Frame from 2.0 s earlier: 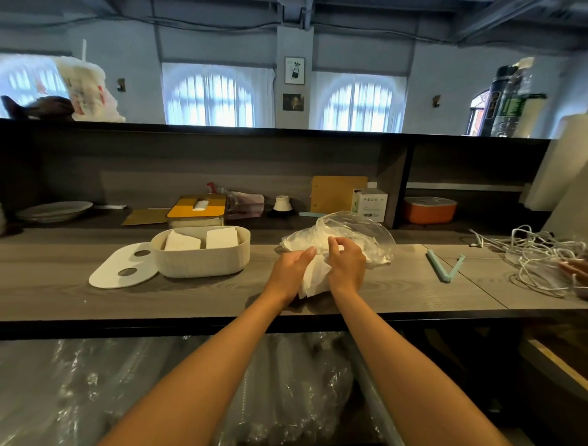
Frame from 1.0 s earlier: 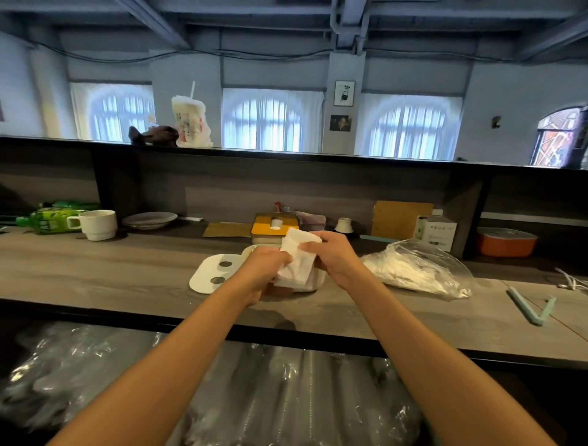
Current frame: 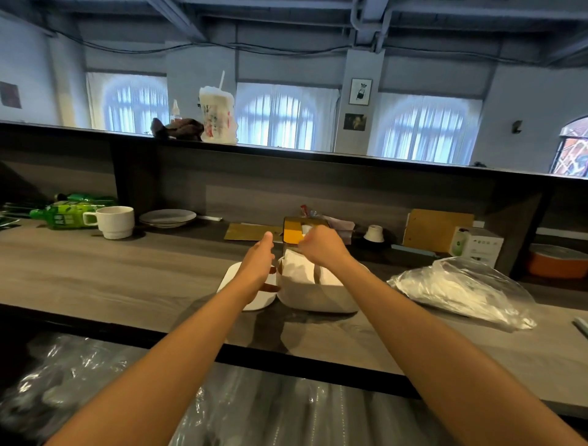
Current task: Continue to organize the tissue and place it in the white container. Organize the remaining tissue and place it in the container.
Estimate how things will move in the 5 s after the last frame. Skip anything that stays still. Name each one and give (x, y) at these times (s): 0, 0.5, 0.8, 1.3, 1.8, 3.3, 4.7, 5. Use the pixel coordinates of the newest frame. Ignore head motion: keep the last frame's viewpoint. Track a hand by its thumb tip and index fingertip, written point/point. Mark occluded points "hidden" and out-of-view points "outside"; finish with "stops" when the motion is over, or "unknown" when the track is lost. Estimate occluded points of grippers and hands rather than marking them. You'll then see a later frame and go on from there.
small stack of white tissues: (298, 265) (293, 276) (312, 273) stops
clear plastic bag: (464, 292) (464, 292) (464, 292) (458, 289) (452, 292) (450, 290) (412, 282) (412, 282)
stack of white tissues: hidden hidden hidden hidden hidden (479, 273) (464, 272) (432, 276)
thick bunch of white tissues: (455, 294) (455, 294) (455, 294) (455, 294) (443, 292) (448, 305) hidden hidden
left hand: (268, 233)/(270, 242) (274, 231)/(276, 243) (315, 213)/(326, 220) (441, 268)/(443, 264) (446, 284)/(433, 283) (437, 262)/(428, 282) (467, 269)/(468, 270) (433, 274)/(434, 272)
right hand: (301, 241)/(302, 241) (289, 240)/(286, 256) (360, 209)/(338, 218) (494, 263)/(479, 276) (475, 286)/(469, 293) (462, 278)/(466, 276) (465, 266)/(463, 267) (493, 258)/(482, 266)

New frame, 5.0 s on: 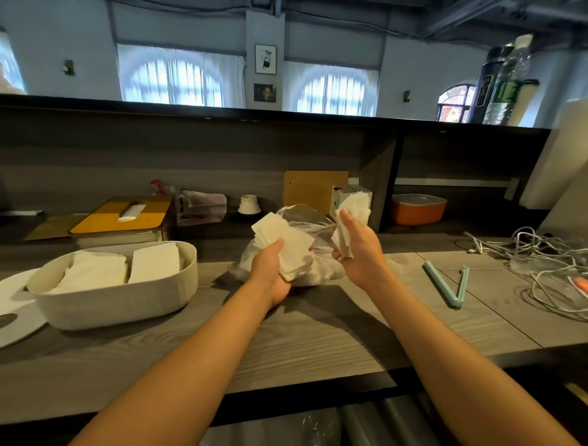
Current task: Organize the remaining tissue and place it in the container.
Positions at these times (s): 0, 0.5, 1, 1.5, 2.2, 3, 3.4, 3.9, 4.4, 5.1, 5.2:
stack of white tissues: (285, 244) (294, 240) (300, 241) (289, 238) (297, 244) (286, 242) (266, 233) (289, 229) (293, 250) (298, 251) (299, 250)
left hand: (284, 240)/(290, 238) (296, 229)/(300, 231) (304, 250)/(310, 241) (291, 234)/(296, 229) (305, 244)/(308, 240) (302, 243)/(298, 236) (283, 234)/(276, 230) (300, 238)/(298, 224) (294, 231)/(308, 236) (307, 233)/(314, 239) (315, 243)/(316, 242)
right hand: (339, 211)/(336, 222) (299, 220)/(300, 221) (329, 216)/(329, 220) (305, 222)/(309, 221) (305, 231)/(308, 228) (310, 224)/(306, 230) (321, 203)/(309, 223) (312, 219)/(310, 228) (294, 243)/(295, 246) (314, 222)/(307, 218) (314, 219)/(309, 214)

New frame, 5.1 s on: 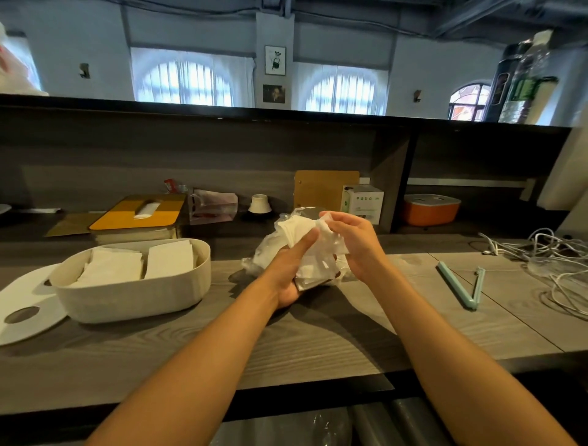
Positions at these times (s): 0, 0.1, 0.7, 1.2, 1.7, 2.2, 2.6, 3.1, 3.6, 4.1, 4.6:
stack of white tissues: (311, 250) (311, 249) (312, 249) (308, 244) (304, 245) (315, 251) (307, 255) (317, 255) (307, 258) (310, 264) (301, 262)
left hand: (320, 231)/(327, 238) (328, 242)/(328, 241) (329, 256)/(327, 254) (309, 240)/(314, 238) (311, 241)/(316, 237) (320, 253)/(331, 247) (295, 227)/(319, 234) (325, 260)/(331, 246) (302, 235)/(321, 244) (314, 253)/(329, 255) (287, 261)/(283, 252)
right hand: (326, 221)/(319, 217) (326, 218)/(321, 213) (327, 224)/(327, 215) (321, 231)/(324, 236) (310, 234)/(309, 235) (324, 220)/(321, 227) (359, 196)/(356, 197) (327, 210)/(324, 218) (362, 197)/(356, 201) (312, 225)/(308, 221) (322, 253)/(321, 240)

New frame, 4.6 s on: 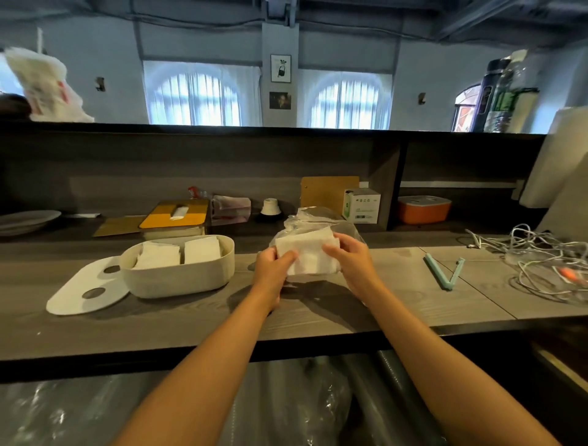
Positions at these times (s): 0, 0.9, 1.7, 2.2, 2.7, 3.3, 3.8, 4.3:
stack of white tissues: (307, 252) (295, 274) (289, 268) (301, 265) (286, 265) (297, 273) (272, 270) (188, 235)
left hand: (295, 251)/(292, 245) (276, 252)/(283, 256) (264, 242)/(268, 259) (295, 250)/(291, 250) (274, 250)/(267, 249) (275, 247)/(284, 257) (241, 225)/(249, 257) (178, 235)/(182, 226)
right hand: (323, 245)/(323, 235) (304, 252)/(304, 251) (296, 265)/(299, 252) (312, 243)/(303, 244) (298, 265)/(301, 247) (307, 250)/(302, 258) (277, 269)/(276, 247) (195, 220)/(204, 216)

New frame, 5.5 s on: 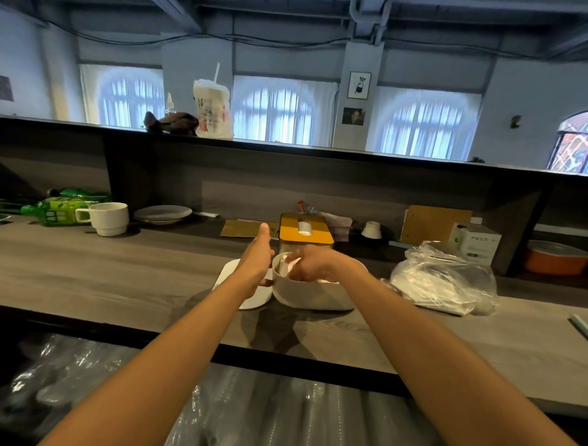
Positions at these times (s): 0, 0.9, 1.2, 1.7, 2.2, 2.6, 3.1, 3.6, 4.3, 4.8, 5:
clear plastic bag: (443, 281) (443, 281) (442, 280) (442, 286) (442, 290) (444, 292) (450, 287) (444, 288) (426, 271) (442, 275) (449, 286)
thick bunch of white tissues: (432, 286) (432, 286) (450, 291) (442, 294) (438, 302) (443, 299) (450, 293) (453, 290) (472, 279) (465, 286) (465, 285)
left hand: (264, 225)/(267, 236) (401, 237)/(415, 242) (432, 259)/(420, 253) (419, 263)/(421, 278) (412, 279)/(423, 281) (413, 270)/(421, 275) (427, 273)/(427, 273) (428, 272)/(430, 261) (416, 261)/(411, 261) (430, 248)/(418, 240) (451, 266)/(444, 270)
right hand: (289, 275)/(284, 262) (427, 238)/(418, 238) (482, 255)/(470, 273) (452, 274)/(443, 273) (426, 283)/(422, 289) (426, 292)/(429, 294) (441, 276)/(441, 268) (440, 263)/(431, 277) (461, 258)/(462, 261) (465, 262)/(472, 266) (469, 260)/(464, 267)

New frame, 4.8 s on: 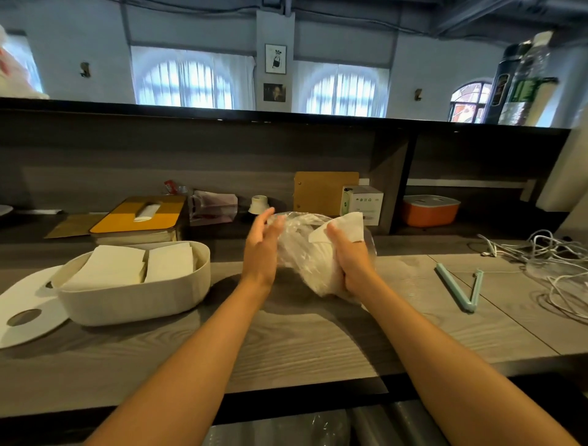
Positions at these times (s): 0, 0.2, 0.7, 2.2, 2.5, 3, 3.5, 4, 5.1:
clear plastic bag: (303, 244) (312, 256) (297, 252) (226, 227) stops
thick bunch of white tissues: (331, 252) (331, 251) (365, 236) (348, 253) (335, 254) (344, 241) (345, 237) (330, 250) (333, 250)
folded white tissue: hidden hidden hidden (299, 263) (296, 256) (285, 250) (277, 241) (301, 252) hidden
loose white tissue: hidden hidden hidden (314, 280) (312, 284) (318, 284) (315, 295) stops
left hand: (281, 214)/(275, 207) (309, 232)/(306, 238) (270, 228)/(273, 243) (296, 262)/(295, 263) (296, 245)/(292, 240) (286, 240)/(280, 241) (261, 234)/(266, 230) (298, 232)/(328, 243) (330, 267)/(329, 257)
right hand: (330, 225)/(340, 229) (333, 222)/(334, 230) (382, 212)/(383, 221) (342, 230)/(356, 234) (329, 224)/(339, 226) (340, 217)/(333, 221) (344, 217)/(345, 224) (336, 222)/(348, 230) (346, 218)/(356, 225)

